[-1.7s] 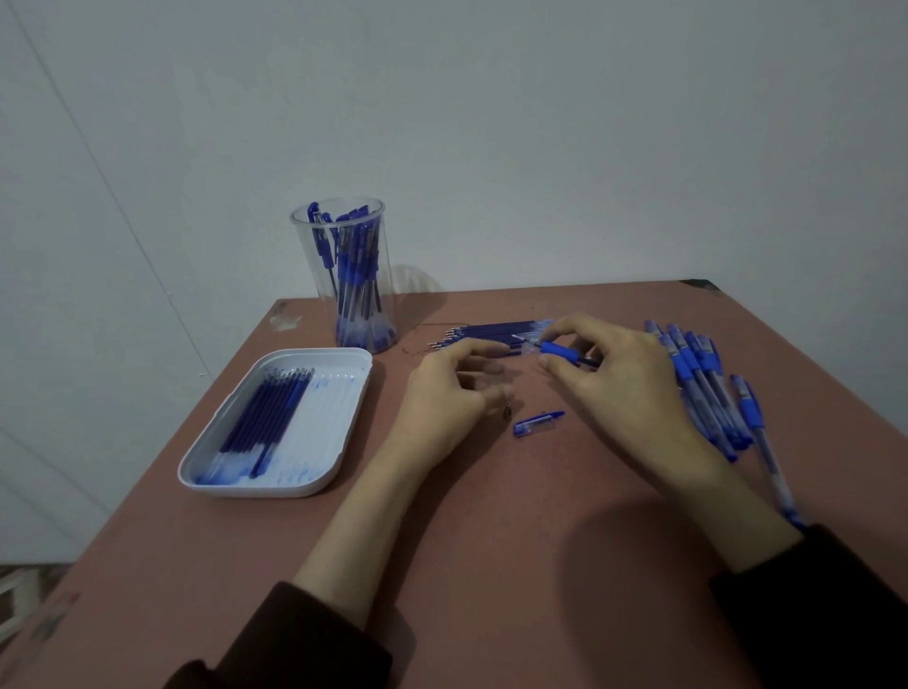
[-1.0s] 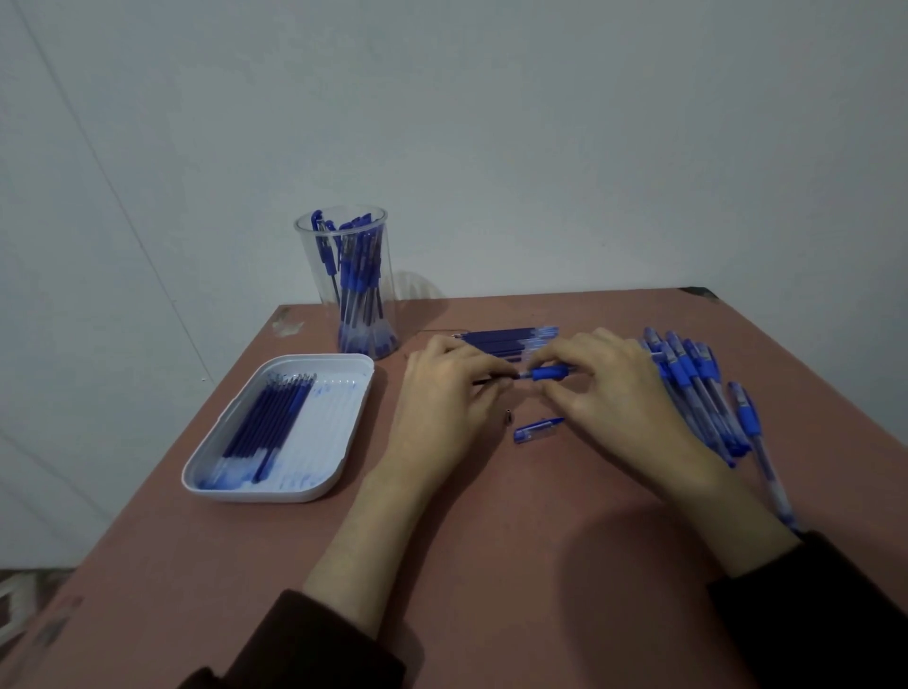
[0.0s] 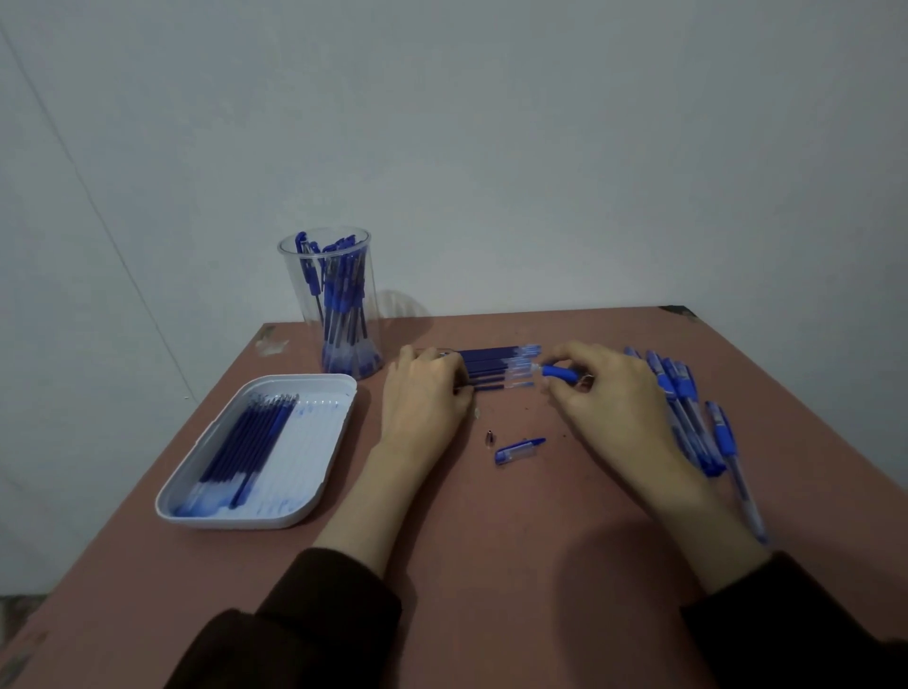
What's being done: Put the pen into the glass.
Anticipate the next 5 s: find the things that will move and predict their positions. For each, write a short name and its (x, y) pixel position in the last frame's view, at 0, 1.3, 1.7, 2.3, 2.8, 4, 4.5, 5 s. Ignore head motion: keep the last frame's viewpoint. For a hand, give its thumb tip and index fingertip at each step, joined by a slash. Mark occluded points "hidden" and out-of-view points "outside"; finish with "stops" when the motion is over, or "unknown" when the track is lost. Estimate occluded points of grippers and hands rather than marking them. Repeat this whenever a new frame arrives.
blue gel pen: (575, 378) (498, 411) (511, 397) (532, 379) (534, 382) (555, 380) (530, 381) (512, 382)
small metal pen tip: (490, 438) (490, 438) (490, 438) (490, 438) (490, 438) hidden (471, 357) (477, 357)
blue ink refill: hidden (285, 418) (361, 355) (425, 348) (426, 349) (521, 328) (488, 364) hidden
left hand: (467, 378)/(458, 373) (260, 436)/(244, 444) (352, 335)/(357, 351) (451, 349)/(435, 339) (451, 348)/(435, 340) (492, 400)/(497, 395) (469, 363)/(475, 352) (482, 361)/(466, 330)
right hand: (546, 373)/(539, 361) (494, 421)/(472, 406) (502, 406)/(484, 386) (521, 385)/(506, 367) (523, 388)/(505, 368) (541, 354)/(525, 339) (518, 382)/(504, 367) (507, 376)/(490, 363)

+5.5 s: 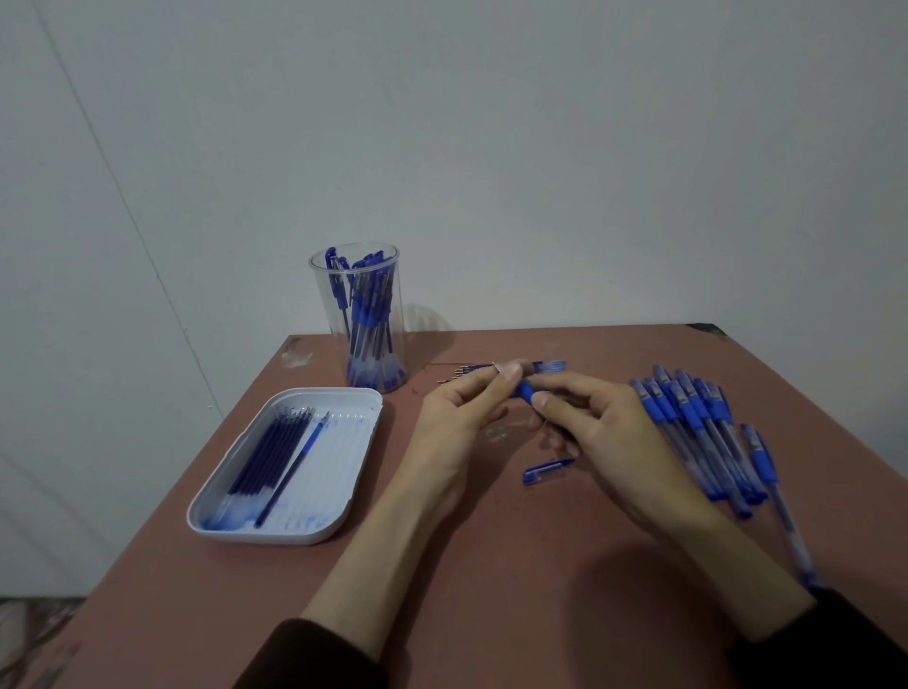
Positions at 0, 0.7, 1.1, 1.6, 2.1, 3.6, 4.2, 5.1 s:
blue gel pen: (539, 402) (558, 432) (586, 410) (577, 402) (564, 416) (346, 244) hidden hidden
blue and clear pen cap: (546, 470) (546, 470) (546, 470) (491, 396) (501, 416) (342, 185) hidden hidden
small metal pen tip: (509, 375) (513, 376) (549, 346) (524, 394) hidden hidden hidden hidden
blue gel pen: (779, 501) (779, 501) (779, 501) (779, 501) (779, 501) (779, 501) (779, 501) (845, 521)
left hand: (531, 368)/(540, 369) (518, 376)/(532, 377) (568, 431)/(552, 411) (505, 404)/(505, 386) (525, 422)/(523, 397) (349, 205)/(344, 166) (378, 217)/(361, 246) (542, 417)/(552, 405)
right hand: (532, 394)/(515, 376) (538, 409)/(504, 403) (567, 379)/(548, 368) (556, 408)/(536, 391) (538, 422)/(541, 396) (518, 423)/(510, 392) (525, 418)/(510, 394) (762, 438)/(805, 458)

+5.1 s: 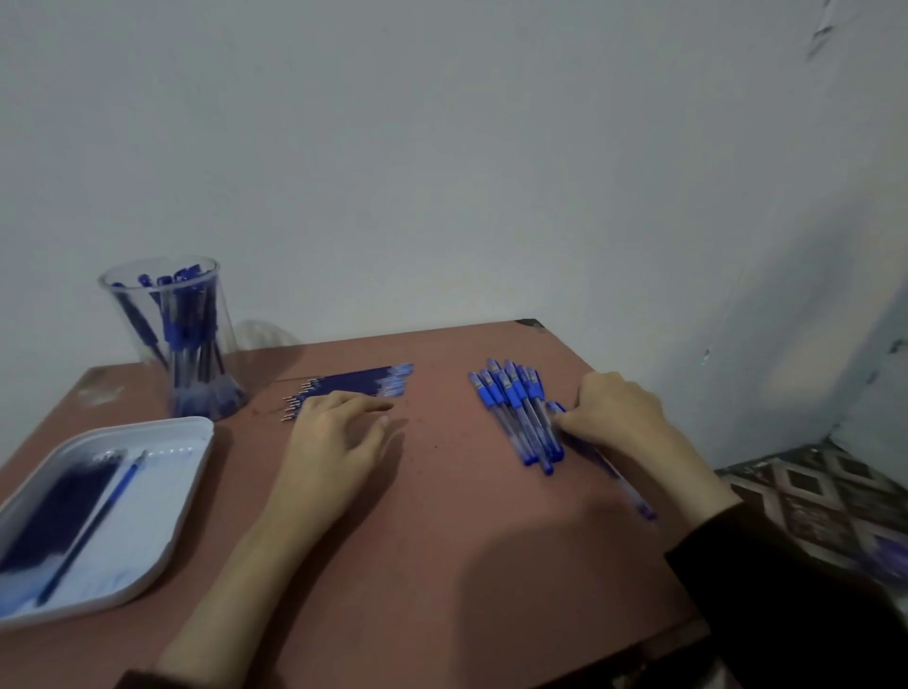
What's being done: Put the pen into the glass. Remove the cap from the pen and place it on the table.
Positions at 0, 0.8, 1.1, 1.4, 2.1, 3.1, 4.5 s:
blue gel pen: (604, 460) (405, 436) (401, 439) (414, 426) (379, 409) (378, 406) (411, 409)
blue and clear pen cap: (559, 412) (345, 432) (345, 432) (345, 419) (397, 488) stops
small metal pen tip: hidden hidden hidden (379, 414) (353, 382) (360, 372) (380, 464)
left hand: (383, 418)/(392, 405) (353, 435)/(363, 418) (352, 437)/(358, 418) (345, 429)/(345, 413) (357, 404)/(374, 389) (341, 394)/(340, 366) (381, 428)/(369, 390)
right hand: (561, 407)/(588, 418) (359, 435)/(345, 415) (351, 431)/(339, 411) (365, 431)/(368, 401) (373, 400)/(356, 392) (374, 390)/(367, 393) (391, 402)/(387, 392)

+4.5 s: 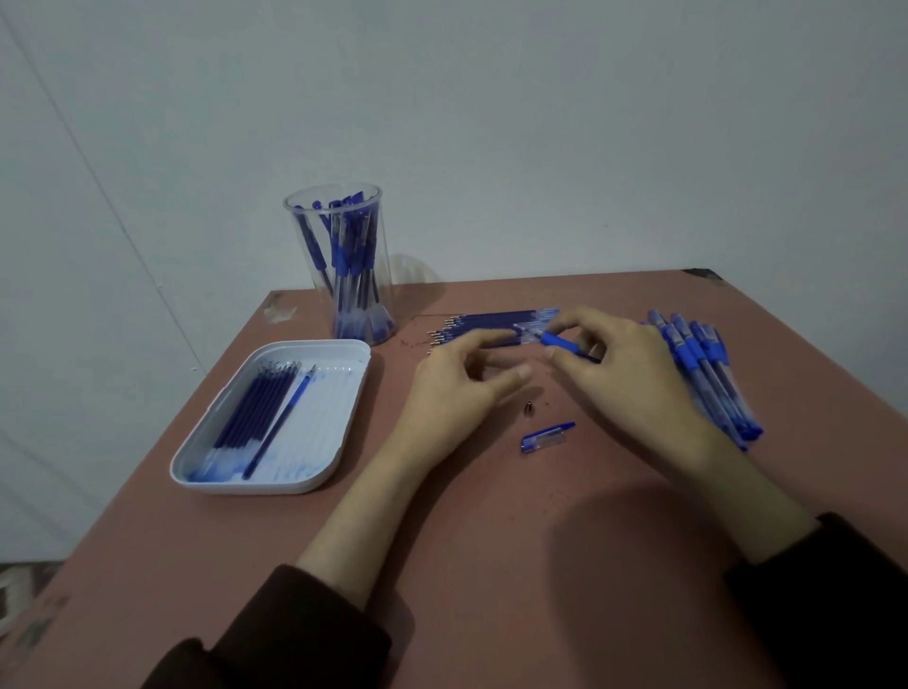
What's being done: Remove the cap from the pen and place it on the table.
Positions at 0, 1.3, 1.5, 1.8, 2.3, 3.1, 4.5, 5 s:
blue gel pen: (582, 352) (593, 349) (590, 349) (584, 349) (564, 362) (554, 366) (562, 364) (565, 361)
dark blue ink refill: (525, 332) (495, 359) (495, 350) (495, 340) (485, 343) (485, 343) hidden hidden
blue ink refill: (279, 422) (279, 422) (279, 422) (279, 422) (279, 422) (302, 366) (454, 324) (444, 317)
left hand: (534, 372)/(523, 330) (466, 357)/(480, 351) (481, 348)/(486, 340) (483, 334)/(477, 317) (456, 330)/(458, 318) (281, 376)/(277, 397) (459, 318)/(454, 309) (454, 315)/(446, 307)
right hand: (546, 345)/(543, 334) (566, 349)/(554, 338) (563, 348)/(553, 335) (557, 346)/(548, 332) (538, 362)/(529, 348) (528, 371)/(521, 357) (536, 364)/(524, 348) (536, 359)/(528, 344)

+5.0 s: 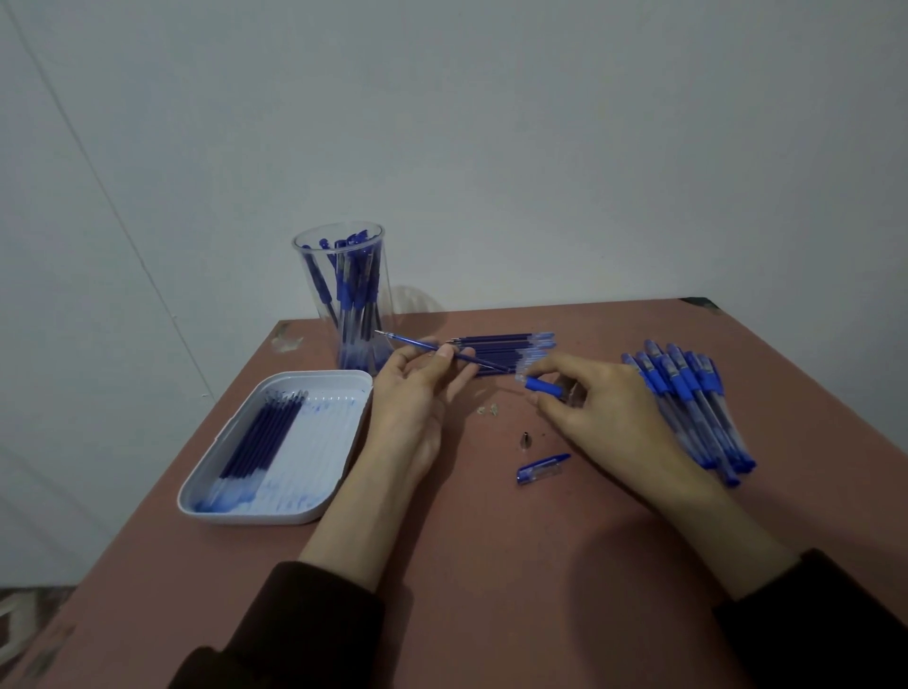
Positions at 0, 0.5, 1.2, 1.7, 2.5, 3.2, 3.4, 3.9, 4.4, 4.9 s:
blue gel pen: (560, 393) (561, 394) (590, 363) (601, 375) (556, 384) (546, 378) (541, 379) (554, 385) (560, 415) (580, 393)
small metal pen tip: (525, 440) (525, 440) (525, 440) (533, 442) (494, 347) (505, 352) (508, 349) (515, 341) (511, 346) (547, 319)
blue ink refill: (443, 351) (451, 357) (555, 294) (571, 304) (507, 358) hidden hidden hidden hidden hidden
left hand: (453, 348)/(445, 340) (459, 353)/(452, 346) (530, 412)/(536, 394) (535, 445)/(541, 429) (490, 348)/(499, 339) (512, 357)/(525, 351) (527, 340)/(527, 341) (519, 355)/(522, 341) (523, 357)/(548, 351) (524, 372)/(529, 356)
right hand: (532, 391)/(524, 376) (527, 393)/(520, 378) (574, 329)/(556, 332) (582, 327)/(559, 327) (526, 376)/(519, 371) (526, 370)/(512, 371) (522, 365)/(502, 366) (529, 357)/(507, 358) (533, 368)/(503, 393) (562, 341)/(531, 356)

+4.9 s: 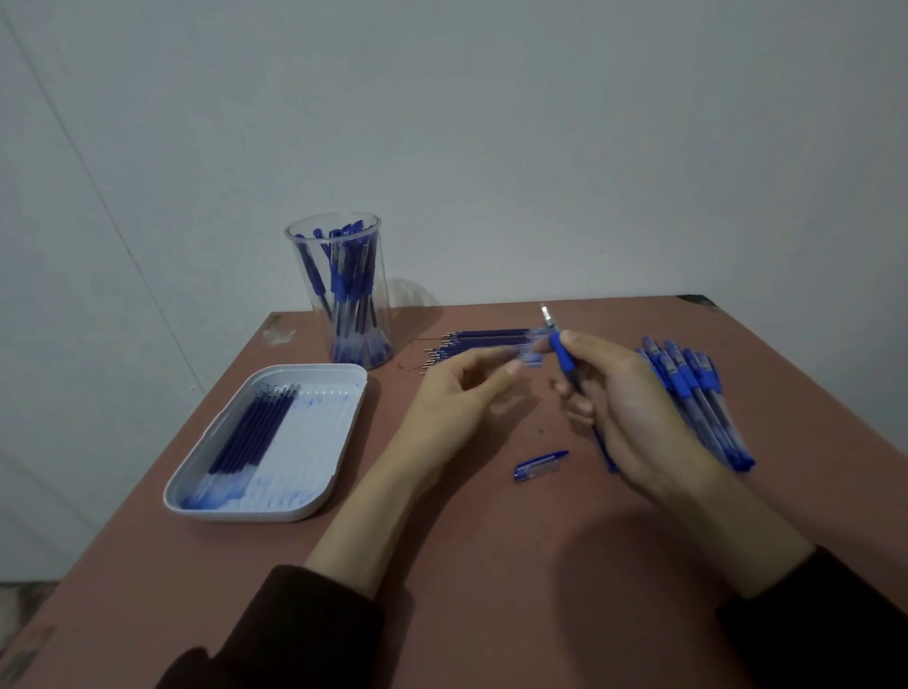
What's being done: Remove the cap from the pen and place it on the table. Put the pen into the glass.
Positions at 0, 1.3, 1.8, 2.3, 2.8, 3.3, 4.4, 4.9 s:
blue gel pen: (579, 389) (562, 387) (562, 391) (492, 361) (292, 168) (313, 157) hidden hidden
blue and clear pen cap: (539, 465) (496, 390) (497, 394) (437, 314) (248, 70) (276, 41) hidden hidden
left hand: (522, 367)/(527, 351) (522, 404)/(514, 372) (528, 408)/(518, 384) (458, 327)/(453, 313) (272, 89)/(246, 55) (296, 68)/(270, 24) (488, 307)/(495, 306) (527, 383)/(537, 374)
right hand: (562, 336)/(530, 351) (527, 389)/(514, 360) (522, 389)/(520, 358) (508, 391)/(494, 368) (506, 399)/(493, 377) (507, 402)/(491, 387) (583, 358)/(573, 348) (683, 361)/(715, 376)

